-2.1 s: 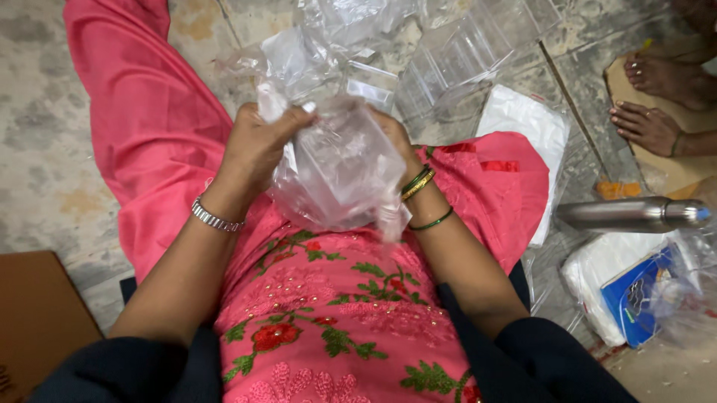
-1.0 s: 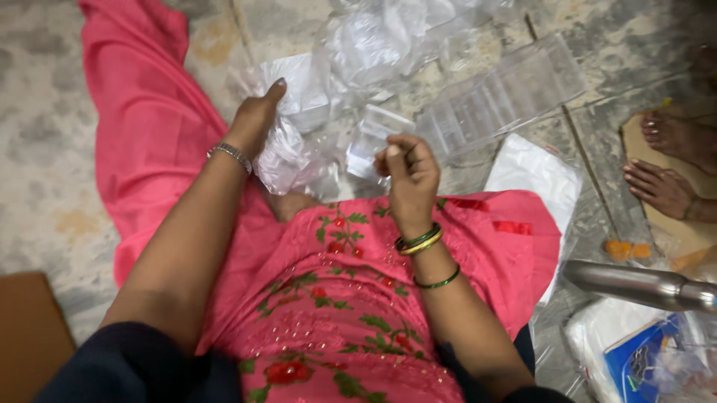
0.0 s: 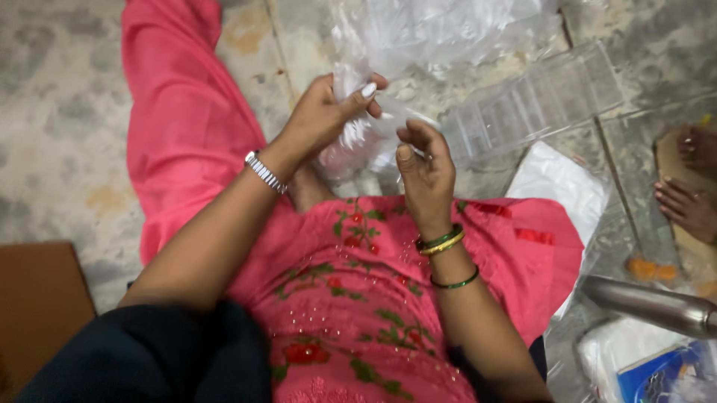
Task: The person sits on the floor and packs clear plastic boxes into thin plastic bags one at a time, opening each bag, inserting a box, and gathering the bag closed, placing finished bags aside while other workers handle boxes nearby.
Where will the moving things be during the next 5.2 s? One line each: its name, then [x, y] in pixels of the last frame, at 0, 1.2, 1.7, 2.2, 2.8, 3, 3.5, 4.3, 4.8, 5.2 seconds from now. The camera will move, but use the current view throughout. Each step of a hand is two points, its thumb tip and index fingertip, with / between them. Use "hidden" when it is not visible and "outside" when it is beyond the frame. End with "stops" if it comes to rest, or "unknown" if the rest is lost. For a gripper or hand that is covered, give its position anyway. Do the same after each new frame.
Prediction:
bunch of thin plastic bags: [352, 129] [338, 200] [351, 210] [337, 189] [336, 168] [336, 166] [326, 149] [314, 182] [314, 206] [284, 169]
clear square plastic box: [401, 125] [401, 125] [401, 125] [401, 125] [401, 125] [400, 131] [398, 139] [388, 171] [380, 161] [454, 132]
thin clear plastic bag: hidden hidden hidden hidden [423, 153] [431, 146] [392, 146] [378, 191] [372, 185] [452, 154]
left hand: [369, 91]/[381, 85] [362, 154]/[341, 142] [367, 159]/[344, 146] [368, 149]/[365, 141] [361, 102]/[367, 123] [363, 141]/[376, 117] [384, 109]/[373, 111] [358, 121]/[355, 124] [333, 118]/[342, 110] [253, 93]/[240, 62]
right hand: [403, 154]/[412, 133] [393, 164]/[383, 162] [399, 164]/[405, 161] [416, 157]/[404, 170] [474, 141]/[478, 139] [483, 138]/[496, 126] [432, 139]/[439, 122] [443, 143]/[416, 130] [439, 140]/[403, 131] [471, 140]/[449, 126]

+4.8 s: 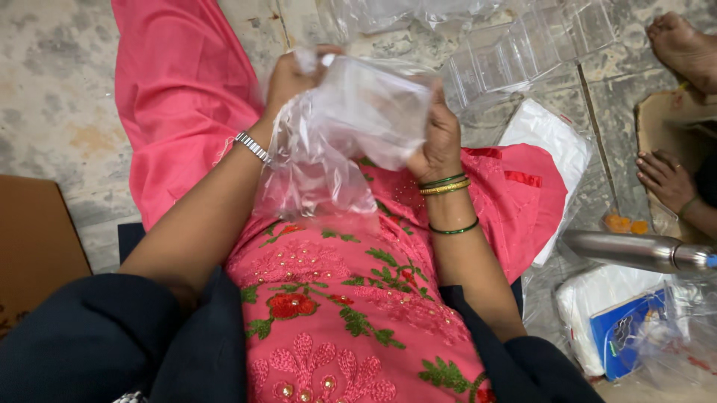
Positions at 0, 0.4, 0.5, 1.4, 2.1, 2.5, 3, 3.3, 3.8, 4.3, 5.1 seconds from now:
bunch of thin plastic bags: [308, 157] [280, 108] [280, 91] [300, 163] [312, 149] [291, 141] [332, 129] [327, 119] [322, 124] [332, 137] [313, 129]
clear square plastic box: [375, 106] [447, 80] [437, 76] [423, 100] [407, 113] [389, 127] [357, 9] outside hidden hidden hidden
clear square plastic box: hidden hidden hidden hidden hidden [398, 84] [398, 84] [398, 84] [370, 85] [373, 97] [373, 97]
thin clear plastic bag: [370, 118] [448, 87] [439, 83] [411, 112] [400, 178] [379, 177] outside outside [407, 1] stops
left hand: [329, 65]/[338, 58] [250, 23]/outside [309, 55]/[315, 15] [326, 123]/[337, 87] [355, 106]/[363, 89] [351, 106]/[349, 109] [335, 86]/[325, 71] [322, 94]/[323, 42] [311, 109]/[338, 33] [327, 109]/[336, 63] [305, 59]/[297, 46]
right hand: [434, 86]/[399, 78] [464, 92]/[444, 77] [457, 91]/[442, 78] [484, 93]/[450, 80] [464, 83]/[435, 84] [432, 97]/[397, 103] outside outside [389, 101]/[389, 78] [392, 91]/[401, 62] [428, 94]/[428, 84]

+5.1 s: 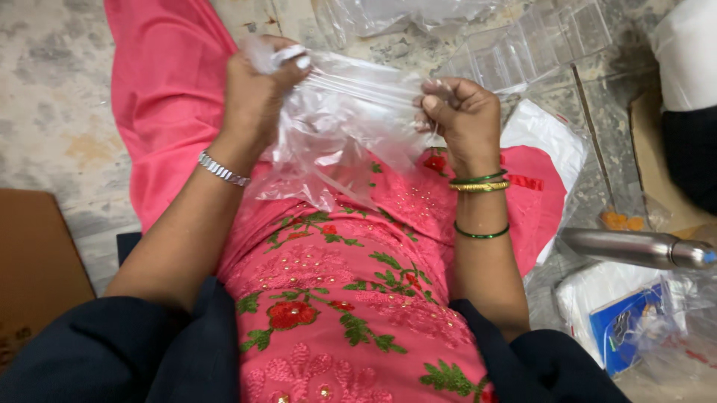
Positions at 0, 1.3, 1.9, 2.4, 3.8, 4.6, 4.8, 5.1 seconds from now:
bunch of thin plastic bags: [314, 134] [308, 200] [322, 146] [311, 144] [152, 100] [197, 104] [200, 105] [200, 97]
clear square plastic box: [372, 101] [372, 101] [373, 121] [371, 123] outside outside outside outside
thin clear plastic bag: [375, 101] [400, 184] [370, 123] [364, 137] outside outside outside outside
left hand: [305, 65]/[297, 53] [336, 147]/[354, 144] [353, 81]/[338, 79] [344, 86]/[340, 93] [228, 64]/[226, 70] [281, 83]/[280, 74] [285, 87]/[281, 80] [273, 90]/[272, 64]
right hand: [427, 98]/[427, 88] [438, 107]/[431, 109] [400, 102]/[406, 95] [397, 95]/[379, 88] [357, 58]/[362, 46] [286, 25]/outside [314, 51]/[311, 23] [369, 41]/[365, 14]

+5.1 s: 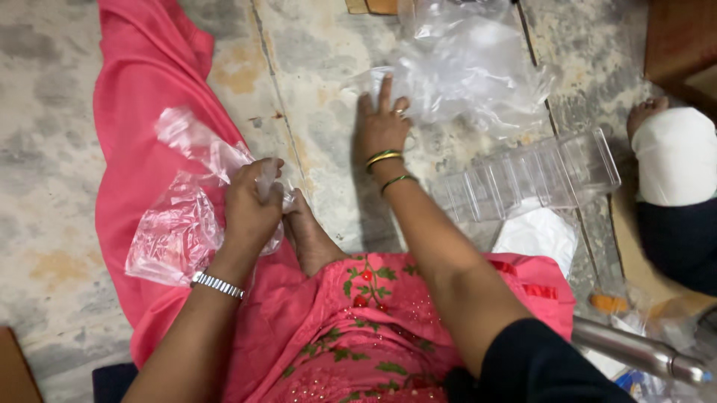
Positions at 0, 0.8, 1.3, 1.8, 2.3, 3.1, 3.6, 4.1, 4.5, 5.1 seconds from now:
bunch of thin plastic bags: [196, 201] [311, 235] [355, 232] [307, 210] [249, 188] [346, 260] [371, 299] [370, 295] [360, 297] [312, 243]
clear square plastic box: [398, 90] [449, 105] stops
stack of clear plastic boxes: [524, 179] [524, 179] [514, 172] [396, 163] [404, 181] stops
thin clear plastic bag: [406, 87] [449, 101] stops
thin clear plastic bag: hidden hidden hidden hidden hidden hidden hidden [440, 277] [443, 293] [385, 204]
left hand: [277, 186]/[277, 161] [378, 195]/[372, 193] [396, 184]/[377, 199] [317, 123]/[315, 147] [243, 92]/[239, 116] [361, 211]/[360, 186] [393, 243]/[388, 213] [390, 228]/[387, 211] [388, 212]/[384, 220] [315, 149]/[319, 179]
right hand: [370, 121]/[366, 94] [607, 215]/[586, 203] [542, 160]/[512, 148] [439, 169]/[424, 165] [472, 180]/[463, 175] [339, 307]/[327, 294] [413, 240]/[409, 234] [450, 238]/[454, 217] [483, 237]/[467, 248] [419, 103]/[429, 81]

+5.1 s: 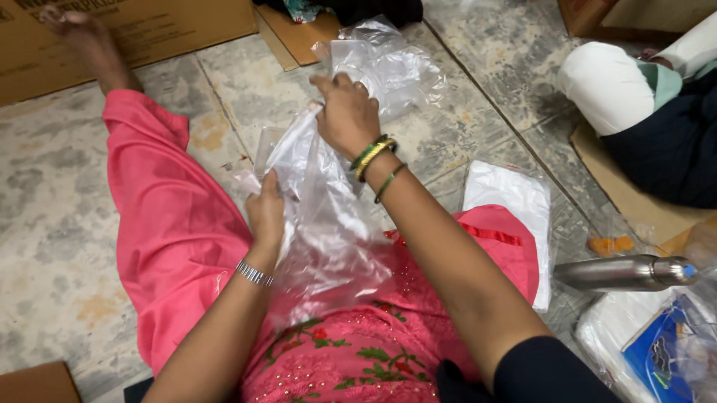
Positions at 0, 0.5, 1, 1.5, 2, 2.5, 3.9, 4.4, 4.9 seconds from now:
bunch of thin plastic bags: [291, 252] [306, 254] [289, 269] [324, 236] [322, 238] [317, 270] [302, 285] [274, 299] [226, 246]
clear square plastic box: [314, 146] [357, 187] [363, 234] [385, 185] [406, 140] [406, 140] [406, 140] [406, 140] hidden
clear square plastic box: hidden hidden hidden hidden hidden hidden [349, 214] [309, 226] [411, 139]
thin clear plastic bag: [319, 190] [357, 225] [368, 269] [389, 197] [407, 135] [407, 135] [407, 135] [407, 135] hidden
thin clear plastic bag: hidden hidden hidden hidden hidden [360, 213] [367, 243] [331, 254] [403, 116]
left hand: [272, 173]/[284, 198] [303, 185]/[316, 190] [324, 200]/[314, 218] [326, 206]/[322, 170] [322, 194]/[315, 170] [324, 201]/[336, 202] [305, 205]/[299, 199] [274, 223]/[275, 227] [187, 243]/[187, 239]
right hand: [322, 107]/[320, 88] [382, 160]/[363, 157] [342, 234]/[327, 227] [467, 156]/[480, 156] [364, 180]/[359, 181] [392, 167]/[376, 181] [363, 217]/[365, 177] [313, 233]/[292, 230] [421, 136]/[422, 124]

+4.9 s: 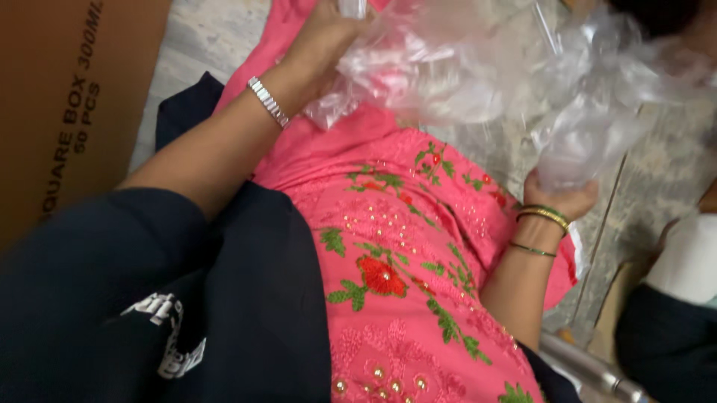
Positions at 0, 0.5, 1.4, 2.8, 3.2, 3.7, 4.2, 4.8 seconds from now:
bunch of thin plastic bags: [392, 67] [338, 53] [340, 110] [413, 126] [411, 68] [438, 84] [363, 115] [400, 103]
clear square plastic box: [574, 151] [538, 174] [538, 174] [538, 174] [538, 174] [538, 174] [538, 174] hidden
clear square plastic box: hidden hidden hidden hidden hidden hidden [448, 162] [526, 163]
thin clear plastic bag: [583, 129] [554, 163] [554, 163] [554, 163] [554, 163] [554, 163] [554, 163] hidden
thin clear plastic bag: hidden hidden hidden [488, 136] [507, 87] [503, 97] [431, 175] [533, 158]
left hand: [374, 27]/[376, 24] [393, 45]/[407, 45] [369, 43]/[397, 24] [451, 99]/[442, 105] [488, 72]/[471, 49] [511, 50]/[501, 61] [453, 140]/[450, 135] [458, 60]/[464, 69]
right hand: [575, 156]/[582, 150] [562, 114]/[581, 101] [393, 75]/[397, 63] [523, 141]/[532, 139] [539, 126]/[555, 108] [553, 110]/[559, 91] [485, 151]/[469, 123] [541, 168]/[526, 171]

